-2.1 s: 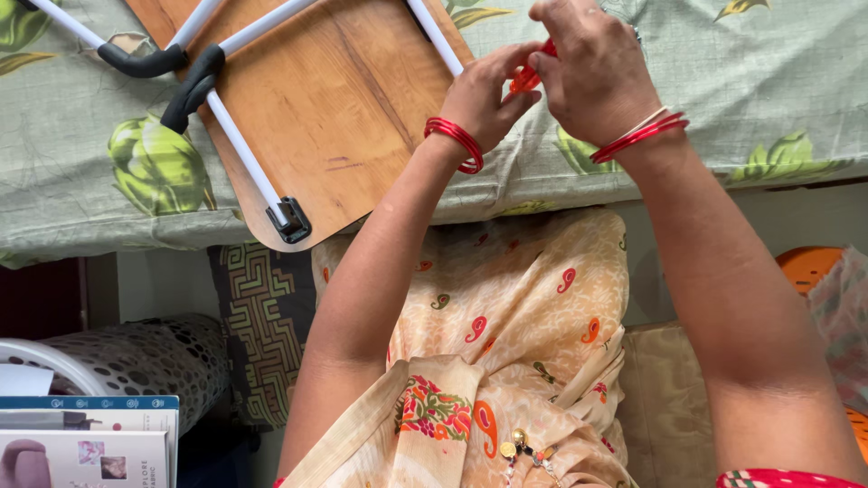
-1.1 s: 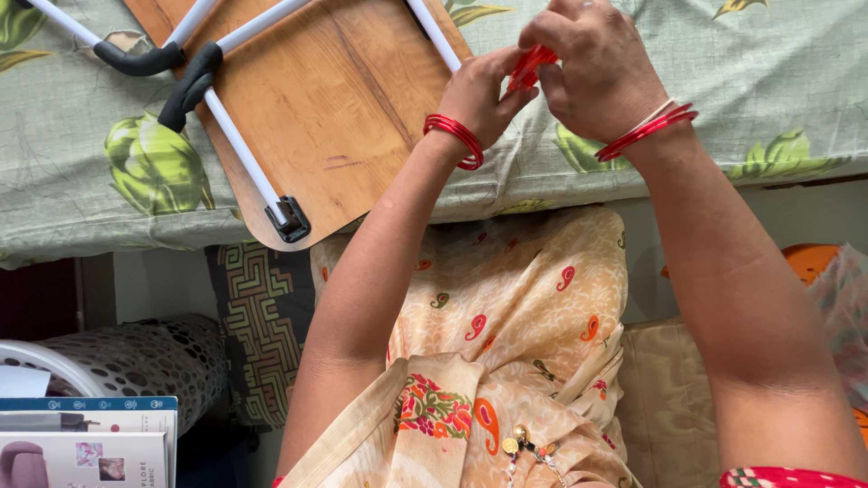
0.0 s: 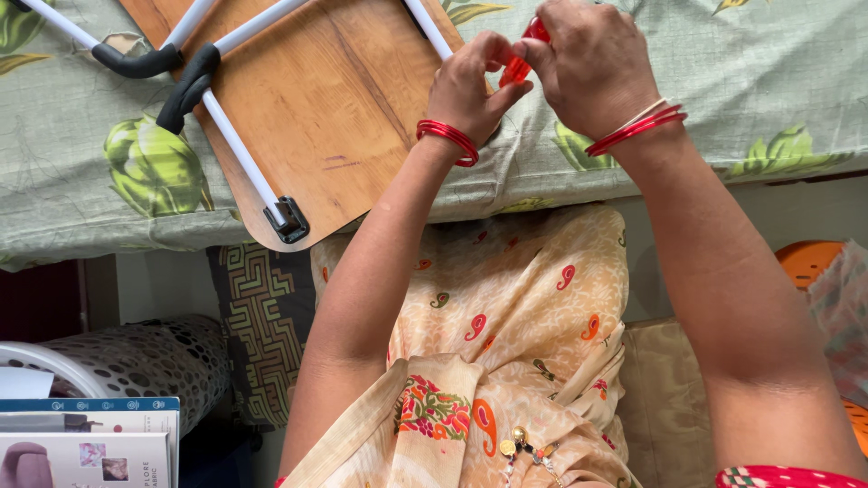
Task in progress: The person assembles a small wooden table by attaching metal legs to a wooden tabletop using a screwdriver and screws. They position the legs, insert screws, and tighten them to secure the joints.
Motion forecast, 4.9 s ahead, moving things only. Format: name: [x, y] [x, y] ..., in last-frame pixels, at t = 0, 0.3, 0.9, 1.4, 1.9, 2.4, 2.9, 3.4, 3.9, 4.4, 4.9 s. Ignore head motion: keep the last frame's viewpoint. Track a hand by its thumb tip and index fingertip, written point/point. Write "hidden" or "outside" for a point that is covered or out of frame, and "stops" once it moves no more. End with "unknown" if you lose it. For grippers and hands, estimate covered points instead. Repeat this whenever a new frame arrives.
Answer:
red-handled screwdriver: [519, 62] [522, 62] [519, 66] [518, 68] [515, 69] [512, 72] [512, 66] [516, 70] [513, 70] [511, 69] [590, 47]
left hand: [528, 84]/[505, 57] [523, 85]/[520, 56] [525, 88]/[518, 70] [522, 86]/[509, 67] [524, 87]/[522, 41] [522, 90]/[508, 62] [523, 87]/[515, 56] [522, 89]/[519, 61] [527, 89]/[514, 61] [528, 83]/[516, 57] [488, 108]/[491, 89]
right hand: [518, 43]/[546, 42] [506, 46]/[519, 14] [505, 50]/[531, 6] [507, 56]/[543, 37] [518, 42]/[528, 41] [510, 51]/[526, 39] [519, 44]/[520, 31] [526, 52]/[534, 42] [514, 50]/[537, 46] [524, 48]/[536, 44] [625, 19]/[642, 28]

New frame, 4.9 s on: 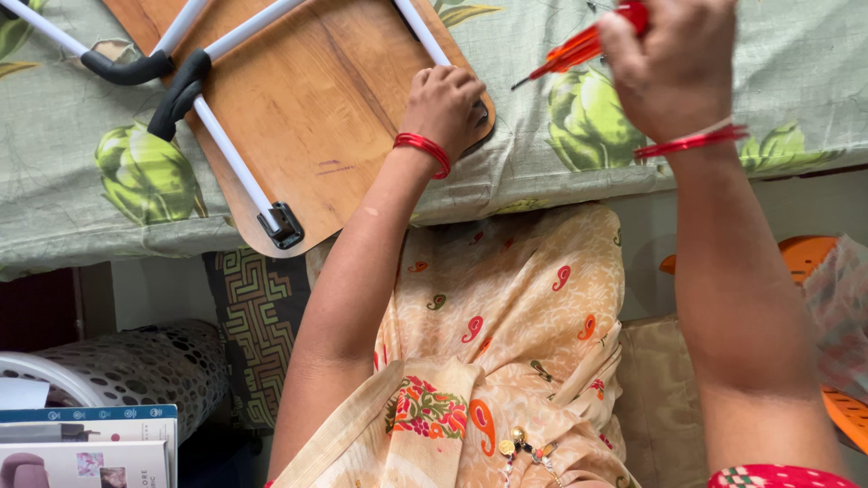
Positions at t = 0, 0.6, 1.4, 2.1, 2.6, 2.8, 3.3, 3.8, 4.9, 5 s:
red-handled screwdriver: [579, 47] [619, 58] [611, 59] [708, 31] [716, 31] [707, 37] [679, 44] stops
white U-shaped metal leg with black corners: [260, 20] [260, 20] [260, 20] [260, 20] [260, 20] [260, 20] [260, 20] [273, 41] outside outside
white U-shaped metal leg with black corners: [187, 15] [187, 15] [187, 15] [187, 15] [187, 15] [187, 15] [187, 15] [187, 15] [201, 9] [207, 12]
left hand: [481, 107]/[484, 87] [481, 118]/[469, 123] [483, 110]/[481, 106] [565, 74]/[556, 81] [578, 44]/[576, 47] [585, 44]/[581, 42] [411, 75]/[409, 74] [265, 147]/[211, 139] [277, 91]/[233, 62] [267, 93]/[217, 61]
right hand: [616, 17]/[632, 26] [660, 61]/[659, 68] [652, 65]/[648, 72] [752, 69]/[743, 78] [735, 82]/[731, 86] [718, 87]/[721, 86] [505, 94]/[513, 78] [461, 109]/[472, 98] outside outside

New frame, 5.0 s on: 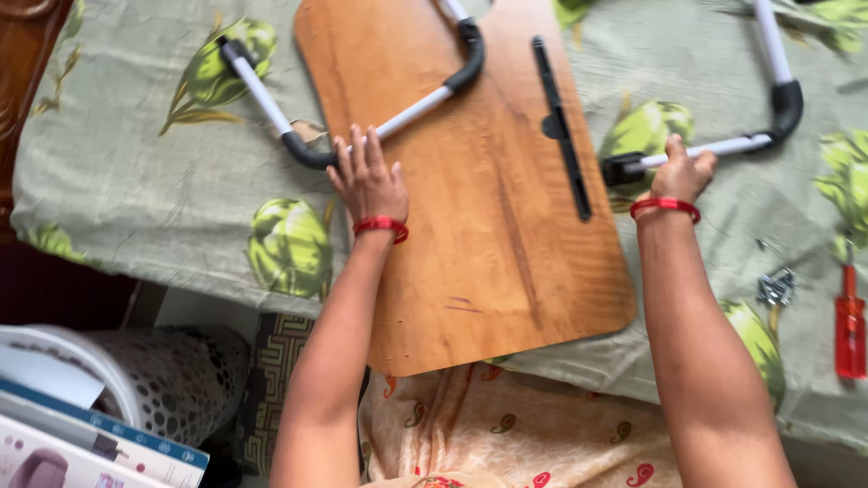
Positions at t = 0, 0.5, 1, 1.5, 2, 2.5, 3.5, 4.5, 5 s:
wooden tabletop: [461, 169] [448, 158] [447, 158] [443, 175] [441, 155] [484, 181] [480, 197] [476, 177] [476, 177]
white U-shaped metal leg with black corners: [770, 38] [748, 92] stops
white U-shaped metal leg with black corners: [404, 118] [297, 155] [204, 215] [204, 215] [204, 215] [204, 215] [204, 215] [218, 278] [287, 339]
left hand: [399, 166]/[369, 127] [311, 175]/[294, 174] [344, 206]/[338, 212] [361, 181]/[349, 207] [408, 219]/[421, 249] [481, 283]/[481, 309] [556, 180]/[525, 137] [347, 216]/[317, 189] [419, 254]/[406, 248]
right hand: [677, 134]/[692, 135] [482, 205]/[505, 169] [505, 228]/[515, 205] [460, 377]/[472, 320] [613, 238]/[585, 205] [482, 278]/[496, 231] [601, 182]/[654, 162] [470, 238]/[473, 227] [480, 205]/[490, 184]

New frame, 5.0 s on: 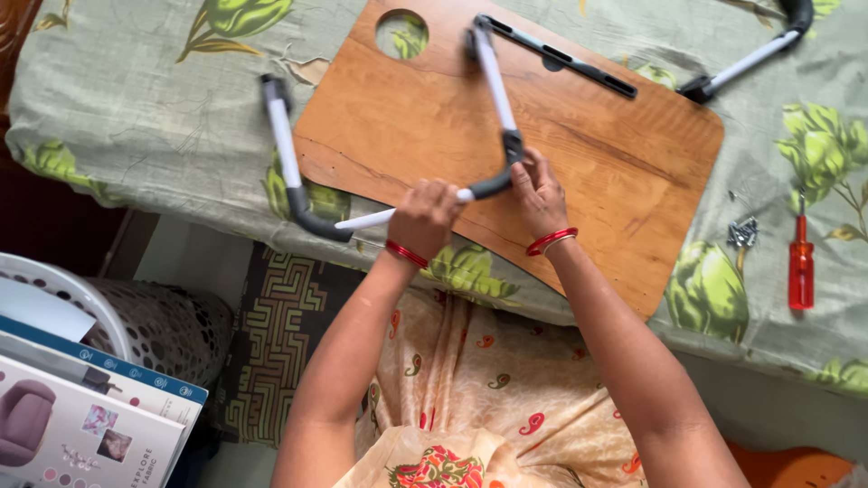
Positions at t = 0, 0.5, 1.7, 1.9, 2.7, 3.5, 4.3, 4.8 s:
white U-shaped metal leg with black corners: [407, 210] [516, 235] [549, 178] [564, 137] [613, 134] [685, 143] [759, 136] [731, 133]
left hand: [462, 203]/[451, 196] [542, 262]/[515, 235] [497, 188]/[490, 167] [484, 129]/[486, 128] [497, 135]/[489, 129] [589, 289]/[606, 259] [608, 299]/[615, 259] [615, 294]/[616, 253]
right hand: [516, 165]/[523, 150] [606, 199]/[636, 182] [628, 211]/[649, 219] [639, 218]/[637, 225] [600, 292]/[615, 270] [650, 292]/[645, 286] [719, 251]/[728, 243] [705, 249]/[719, 243]

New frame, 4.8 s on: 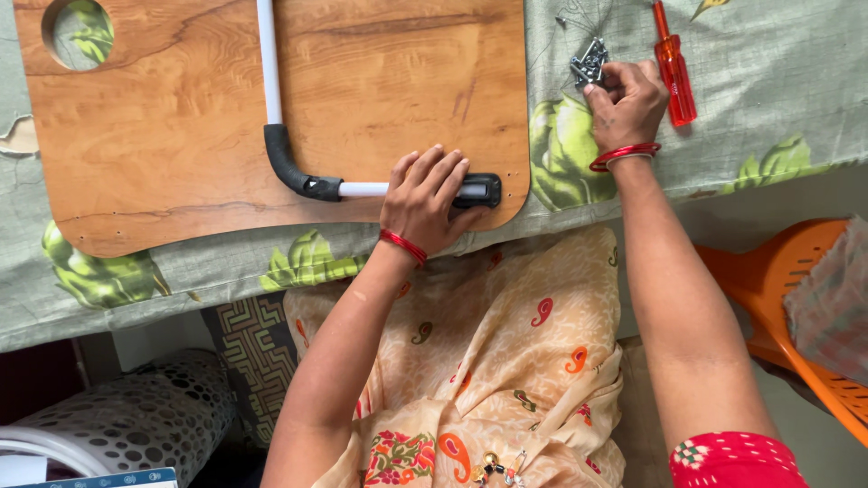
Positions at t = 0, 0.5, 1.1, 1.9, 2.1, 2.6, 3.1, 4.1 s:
white U-shaped metal leg with black corners: [269, 57] [275, 59] [272, 64] [271, 72] [271, 73] [270, 88] [273, 94] [272, 97]
small metal screw: hidden hidden hidden hidden [505, 175] [488, 174] [482, 172] [494, 164]
left hand: [483, 209]/[462, 162] [479, 202]/[474, 168] [479, 203]/[472, 170] [474, 204]/[467, 170] [471, 212]/[466, 176] [465, 214]/[464, 185] [463, 209]/[462, 183] [455, 214]/[458, 184]
right hand: [591, 84]/[602, 68] [589, 84]/[602, 77] [577, 101]/[581, 97] [537, 152]/[536, 157] [511, 176]/[511, 169] [504, 187]/[499, 176] [502, 197]/[493, 184] [509, 183]/[510, 178]

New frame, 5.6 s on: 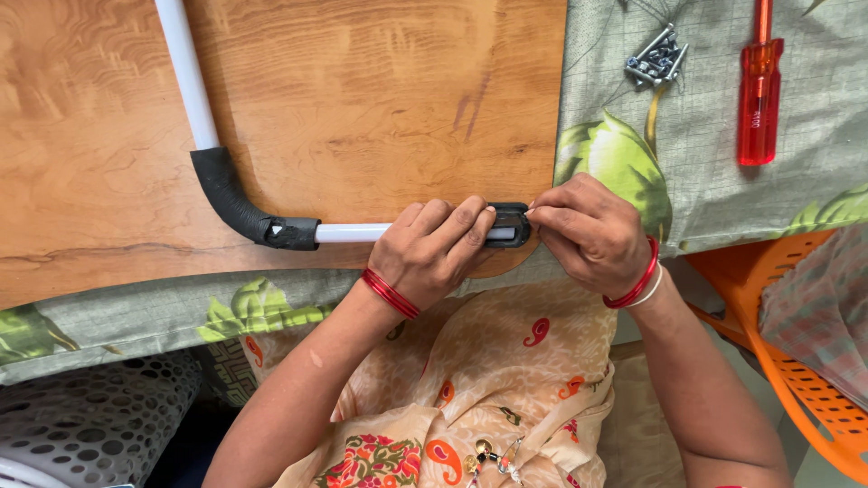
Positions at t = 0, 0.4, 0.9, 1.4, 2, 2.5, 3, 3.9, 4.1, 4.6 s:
red-handled screwdriver: [761, 70] [761, 70] [761, 70] [761, 70] [760, 38] outside [682, 293] [672, 279] [670, 276] [678, 266]
white U-shaped metal leg with black corners: [186, 68] [184, 69] [176, 65] [169, 59] [153, 29] [147, 21] [157, 37] [163, 43] stops
left hand: [480, 248]/[488, 209] [480, 245]/[489, 206] [480, 244]/[485, 205] [485, 242]/[482, 199] [493, 242]/[500, 190] [499, 231]/[506, 173] [505, 224]/[507, 168] stops
right hand: [536, 223]/[534, 214] [539, 222]/[527, 214] [541, 229]/[521, 215] [581, 196]/[575, 185] [753, 88]/[780, 67] outside [685, 286]/[728, 279] [682, 275]/[720, 266] [670, 270]/[708, 255] [693, 259]/[733, 246]

